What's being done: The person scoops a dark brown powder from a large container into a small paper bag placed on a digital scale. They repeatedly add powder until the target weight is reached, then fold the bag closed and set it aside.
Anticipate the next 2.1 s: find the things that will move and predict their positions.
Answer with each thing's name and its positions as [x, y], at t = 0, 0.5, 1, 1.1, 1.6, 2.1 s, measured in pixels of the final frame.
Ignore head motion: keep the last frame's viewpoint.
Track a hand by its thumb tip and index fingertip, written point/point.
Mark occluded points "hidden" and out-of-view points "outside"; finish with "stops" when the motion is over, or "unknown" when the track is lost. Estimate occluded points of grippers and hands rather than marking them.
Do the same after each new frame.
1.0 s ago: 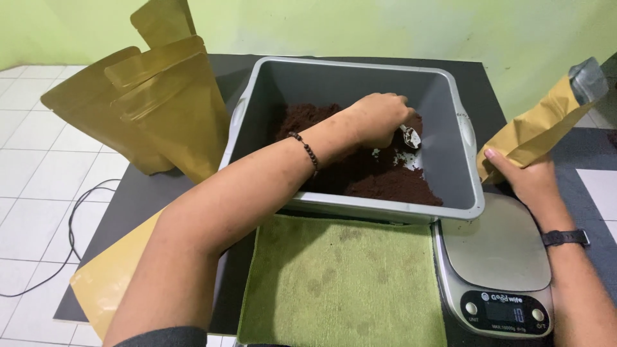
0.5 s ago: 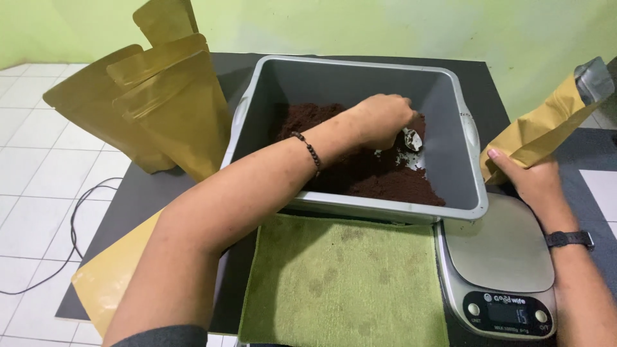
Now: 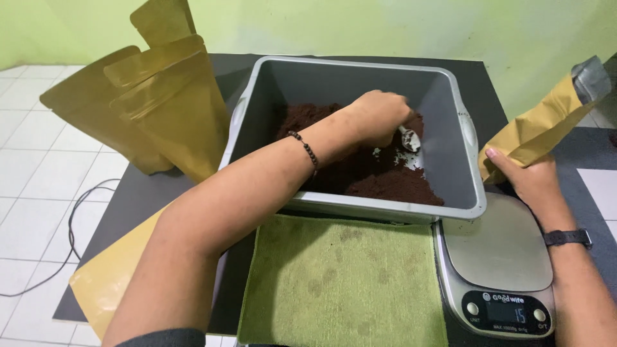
metal spoon: [409, 138] [411, 130] [417, 121] [413, 121] [416, 112] [418, 110]
left hand: [390, 129]/[412, 126] [384, 124]/[394, 120] [390, 114]/[405, 103] [388, 115]/[403, 104] stops

